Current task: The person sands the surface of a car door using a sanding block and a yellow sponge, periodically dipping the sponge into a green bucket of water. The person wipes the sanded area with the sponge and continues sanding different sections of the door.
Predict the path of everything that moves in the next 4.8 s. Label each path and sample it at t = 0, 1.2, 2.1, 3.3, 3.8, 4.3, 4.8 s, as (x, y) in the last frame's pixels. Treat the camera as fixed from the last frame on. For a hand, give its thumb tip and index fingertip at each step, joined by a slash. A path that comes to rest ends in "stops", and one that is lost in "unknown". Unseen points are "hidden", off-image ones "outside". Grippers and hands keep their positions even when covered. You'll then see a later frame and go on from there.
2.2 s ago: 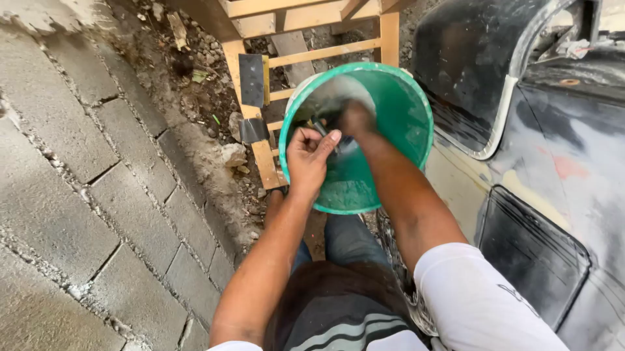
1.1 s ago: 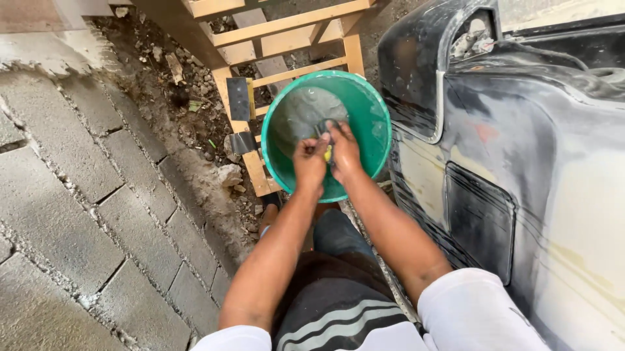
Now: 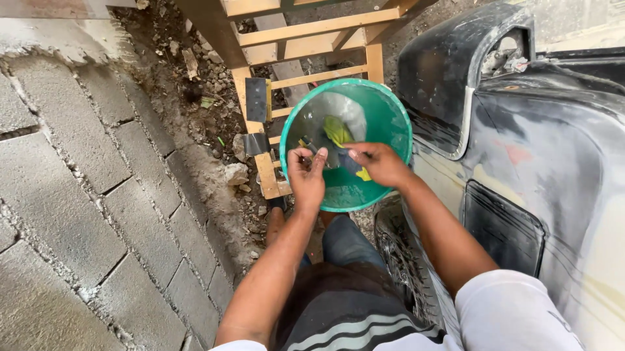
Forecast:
small dark sanding block: (307, 153) (316, 155) (611, 319) outside outside outside outside
grey and yellow sponge cloth: (346, 151) (365, 177) (624, 322) outside outside outside outside
left hand: (323, 152)/(311, 157) (327, 151)/(319, 158) (604, 333)/(582, 319) outside outside outside outside
right hand: (350, 152)/(345, 146) (386, 191)/(379, 182) outside outside outside outside outside

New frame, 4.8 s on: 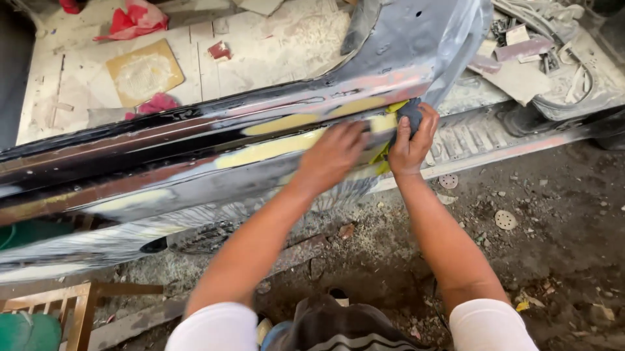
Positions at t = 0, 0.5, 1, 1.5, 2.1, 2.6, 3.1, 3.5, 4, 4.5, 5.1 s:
small dark sanding block: (360, 133) (401, 118) (384, 124) (327, 140) (270, 154) (296, 148) (307, 147) (253, 154) (241, 153) (198, 166) (151, 174)
grey and yellow sponge cloth: (404, 119) (431, 114) (433, 117) (426, 113) (343, 138) (330, 140) (333, 140) (344, 137) (353, 133) (352, 134) (318, 135)
left hand: (350, 154)/(359, 134) (394, 143)/(400, 124) (376, 146)/(385, 128) (316, 159)/(328, 138) (260, 174)/(270, 153) (279, 166)/(287, 145) (292, 165)/(298, 144) (256, 170)/(255, 154) (247, 170)/(242, 153) (206, 182)/(207, 164) (144, 197)/(147, 174)
right hand: (405, 117)/(415, 108) (460, 113)/(449, 103) (466, 105)/(455, 96) (429, 107)/(435, 99) (328, 148)/(335, 133) (315, 151)/(322, 135) (320, 151)/(325, 136) (332, 150)/(337, 134) (338, 142)/(344, 129) (338, 144)/(345, 128) (301, 140)/(311, 127)

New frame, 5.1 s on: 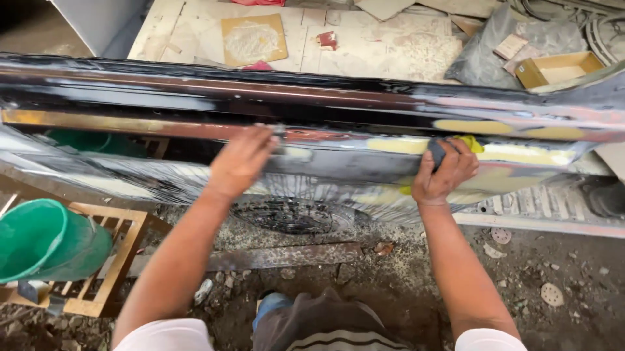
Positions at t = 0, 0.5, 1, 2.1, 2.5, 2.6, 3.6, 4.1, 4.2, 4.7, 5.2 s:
small dark sanding block: (274, 137) (304, 138) (277, 136) (336, 152) (302, 151) (299, 148) (445, 123) (441, 122) (426, 126) (450, 129) (471, 132)
grey and yellow sponge cloth: (444, 151) (369, 145) (374, 145) (445, 163) (441, 159) (441, 159) (448, 161) (460, 163) (464, 164) (466, 169) (466, 170)
left hand: (260, 156)/(273, 136) (294, 158)/(304, 142) (268, 156)/(277, 140) (328, 167)/(335, 155) (305, 167)/(307, 149) (304, 168)/(304, 151) (424, 141)/(443, 117) (422, 149)/(438, 122) (415, 148)/(430, 124) (440, 152)/(458, 125) (451, 158)/(468, 128)
right hand: (426, 151)/(438, 141) (355, 143)/(370, 135) (359, 142)/(374, 136) (430, 163)/(445, 152) (425, 160)/(441, 151) (427, 161)/(441, 150) (440, 157)/(455, 149) (447, 163)/(464, 152) (447, 167)/(465, 155) (452, 175)/(466, 162) (452, 173)/(467, 163)

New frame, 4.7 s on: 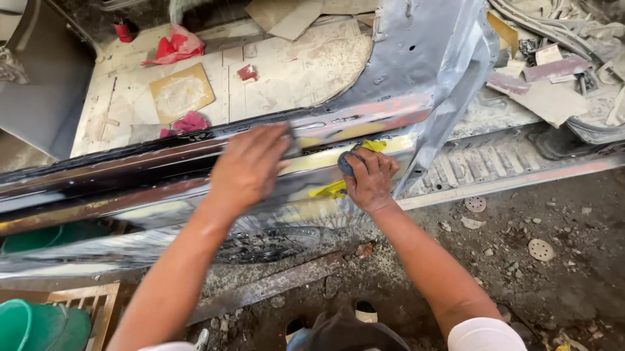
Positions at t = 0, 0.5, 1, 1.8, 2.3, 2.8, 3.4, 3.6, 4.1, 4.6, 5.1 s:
small dark sanding block: (287, 140) (314, 135) (335, 140) (244, 152) (231, 152) (402, 119) (377, 123) (277, 149) (326, 131) (347, 127) (271, 143)
grey and yellow sponge cloth: (353, 163) (353, 164) (357, 163) (401, 110) (331, 127) (401, 141) (379, 148) (371, 153) (361, 156) stops
left hand: (289, 163)/(290, 135) (308, 163)/(308, 133) (328, 169)/(334, 139) (250, 165)/(243, 149) (241, 164)/(234, 151) (388, 145)/(396, 123) (360, 150)/(368, 133) (271, 164)/(277, 152) (318, 155)/(324, 140) (328, 152)/(332, 137) (271, 160)/(272, 152)
right hand: (345, 172)/(348, 157) (345, 170)/(350, 158) (345, 167)/(354, 155) (378, 97)/(396, 89) (315, 139)/(311, 128) (369, 146)/(405, 133) (359, 162)/(378, 142) (353, 162)/(375, 142) (347, 164)/(361, 146) (350, 163)/(365, 146) (348, 165)/(366, 149)

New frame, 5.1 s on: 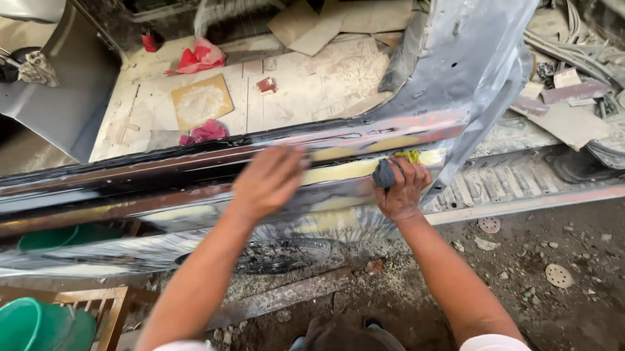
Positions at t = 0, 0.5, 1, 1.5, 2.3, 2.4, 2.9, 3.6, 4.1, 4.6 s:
small dark sanding block: (299, 155) (281, 160) (229, 162) (230, 165) (266, 148) (242, 152) (267, 146) (227, 152) (233, 151) (223, 153)
grey and yellow sponge cloth: (389, 170) (389, 171) (386, 171) (389, 165) (333, 169) (332, 170) (317, 170) stops
left hand: (298, 172)/(299, 164) (279, 176)/(282, 166) (233, 174)/(231, 158) (222, 185)/(227, 168) (255, 172)/(263, 148) (229, 180)/(240, 153) (256, 171)/(263, 145) (217, 173)/(224, 147) (224, 170)/(230, 144) (213, 174)/(218, 149)
right hand: (371, 178)/(390, 162) (372, 177)/(392, 162) (369, 179)/(388, 164) (372, 171)/(393, 157) (319, 173)/(340, 160) (318, 173)/(339, 161) (305, 176)/(323, 161) stops

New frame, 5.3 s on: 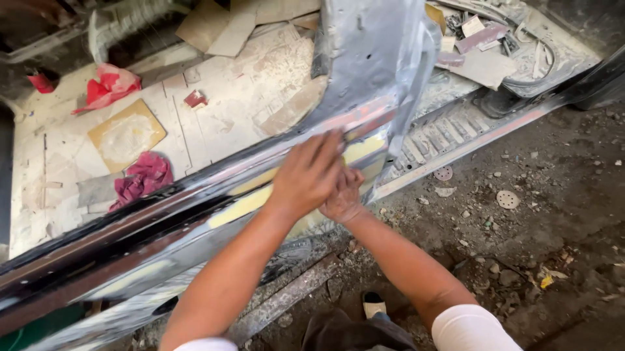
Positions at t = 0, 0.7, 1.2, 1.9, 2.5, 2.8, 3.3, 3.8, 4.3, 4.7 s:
small dark sanding block: (337, 139) (418, 100) (252, 179) (133, 223) (128, 225) (133, 226) (154, 219) (276, 174) (404, 117) (454, 93)
grey and yellow sponge cloth: hidden hidden (448, 92) (345, 115) (226, 172) (390, 106) (206, 205) (344, 162) (405, 144) hidden
left hand: (334, 166)/(336, 143) (415, 129)/(413, 114) (248, 192)/(254, 181) (142, 228)/(135, 225) (141, 230)/(130, 228) (149, 231)/(136, 228) (172, 228)/(164, 222) (276, 188)/(280, 174) (393, 145)/(397, 126) (447, 130)/(446, 104)
right hand: (315, 189)/(323, 169) (335, 188)/(335, 162) (430, 100)/(457, 82) (337, 115)/(352, 110) (210, 165)/(224, 174) (387, 90)/(395, 104) (200, 228)/(198, 216) (337, 178)/(339, 165) (388, 155)/(395, 139) (394, 155)/(396, 138)

